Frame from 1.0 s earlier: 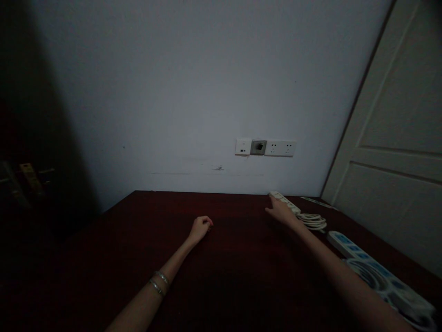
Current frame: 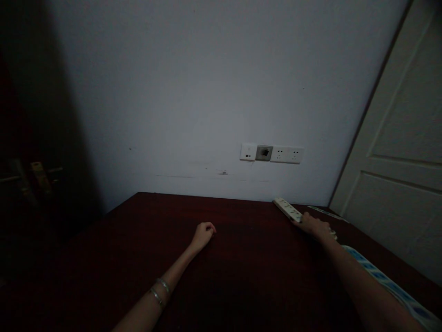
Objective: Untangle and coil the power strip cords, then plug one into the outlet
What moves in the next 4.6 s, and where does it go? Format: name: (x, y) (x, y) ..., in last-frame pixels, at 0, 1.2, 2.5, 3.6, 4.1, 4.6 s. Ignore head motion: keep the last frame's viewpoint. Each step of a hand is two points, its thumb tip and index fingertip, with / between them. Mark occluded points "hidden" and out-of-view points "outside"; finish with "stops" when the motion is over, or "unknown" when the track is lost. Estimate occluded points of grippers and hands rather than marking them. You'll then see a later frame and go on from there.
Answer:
white power strip with cream cord: (289, 210) (218, 214) (220, 220) stops
blue and white power strip with gray cord: (387, 282) (387, 282) (387, 282) (384, 283) (382, 284) (327, 254)
left hand: (211, 231)/(216, 233) (199, 224)/(193, 213) (200, 224)/(202, 217) (225, 231)/(229, 225) (221, 231)/(225, 226) (210, 229)/(215, 225)
right hand: (294, 222)/(304, 220) (231, 227)/(234, 213) (388, 276)/(374, 260) unknown

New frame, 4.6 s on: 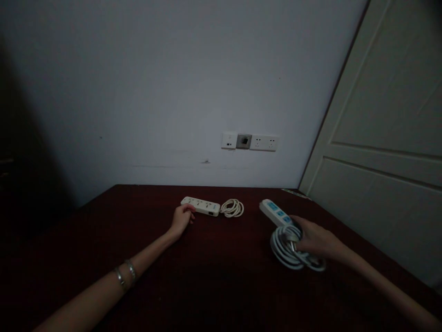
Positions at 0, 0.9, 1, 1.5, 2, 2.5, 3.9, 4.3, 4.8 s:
blue and white power strip with gray cord: (286, 224) (192, 226) (192, 226) (197, 227) stops
left hand: (190, 214)/(194, 211) (163, 221)/(169, 218) (163, 221)/(169, 218) (163, 222)/(170, 219) (174, 195)/(178, 191) (194, 234)/(187, 238) (198, 232)/(191, 234) (199, 234)/(193, 236) (194, 243)/(188, 243)
right hand: (293, 243)/(288, 218) (202, 242)/(193, 219) (202, 243)/(193, 219) (211, 224)/(209, 210) (222, 212)/(216, 208) (219, 224)/(210, 227) (215, 233)/(203, 233) (209, 238)/(197, 240) (213, 237)/(201, 237)

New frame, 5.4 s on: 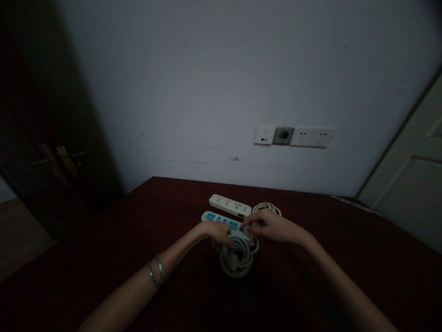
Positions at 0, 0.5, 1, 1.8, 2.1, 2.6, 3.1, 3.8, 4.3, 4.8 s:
blue and white power strip with gray cord: (233, 228) (238, 236) (236, 233) (234, 226) (234, 225) (237, 224) stops
left hand: (230, 248)/(228, 245) (237, 245)/(241, 232) (235, 236)/(239, 225) (238, 212)/(238, 213) (239, 214)/(239, 213) (238, 218)/(241, 215) (235, 225)/(240, 217) (239, 225)/(240, 213) (241, 229)/(240, 218) (235, 223)/(239, 222)
right hand: (250, 230)/(242, 231) (253, 223)/(247, 223) (242, 226)/(235, 223) (244, 228)/(239, 223) (240, 227)/(236, 220) (250, 214)/(246, 210) (245, 222)/(241, 217) (243, 227)/(243, 215) (241, 230)/(237, 219) (251, 224)/(244, 220)

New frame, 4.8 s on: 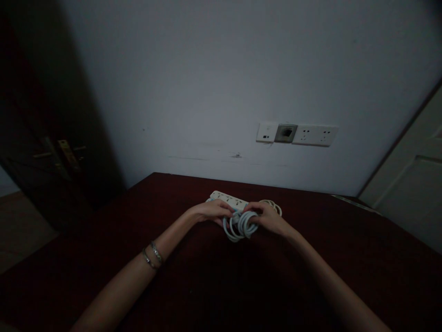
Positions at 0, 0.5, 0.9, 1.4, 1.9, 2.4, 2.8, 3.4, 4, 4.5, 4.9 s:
blue and white power strip with gray cord: (238, 221) (240, 222) (239, 226) (234, 219) (232, 218) (231, 216) (229, 214) stops
left hand: (234, 218)/(238, 217) (233, 215)/(241, 214) (234, 225)/(239, 219) (231, 233)/(236, 219) (223, 237)/(233, 224) (223, 240)/(225, 234) (223, 241)/(224, 235) (223, 238)/(225, 233) (211, 240)/(216, 238) (210, 239)/(223, 237) (224, 229)/(224, 232)
right hand: (250, 219)/(243, 216) (249, 216)/(239, 207) (250, 222)/(240, 220) (262, 242)/(251, 237) (263, 245)/(247, 248) (259, 226)/(244, 227) (241, 225)/(233, 226) (240, 231)/(229, 230) (243, 229)/(238, 232) (249, 219)/(244, 221) (243, 228)/(237, 227)

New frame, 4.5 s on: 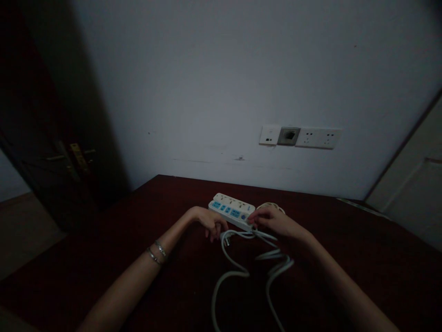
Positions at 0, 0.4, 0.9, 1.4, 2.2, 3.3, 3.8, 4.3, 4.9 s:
blue and white power strip with gray cord: (232, 214) (232, 214) (232, 214) (233, 215) (229, 218) (231, 223) (233, 230) (232, 226) (230, 225)
left hand: (215, 241)/(228, 238) (229, 230)/(228, 234) (231, 234)/(224, 234) (224, 217)/(222, 219) (244, 195)/(256, 227) (252, 230)/(244, 249) (293, 326)/(270, 305) (229, 212)/(223, 219) (266, 168)/(261, 170)
right hand: (254, 221)/(248, 222) (248, 229)/(241, 229) (248, 228)/(243, 231) (240, 221)/(234, 211) (286, 136)/(290, 138) unknown

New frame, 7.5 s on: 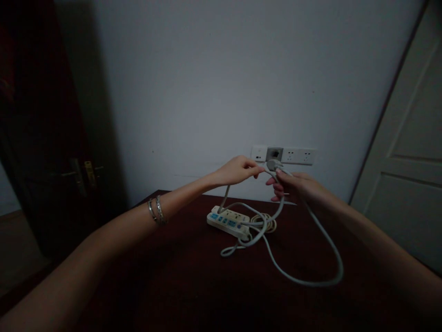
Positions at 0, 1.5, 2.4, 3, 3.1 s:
left hand: (265, 171)/(257, 180) (226, 213)/(219, 222) (234, 272)/(227, 296) (203, 197)/(198, 209) (208, 192)/(205, 203)
right hand: (273, 171)/(273, 182) (305, 170)/(310, 175) unknown

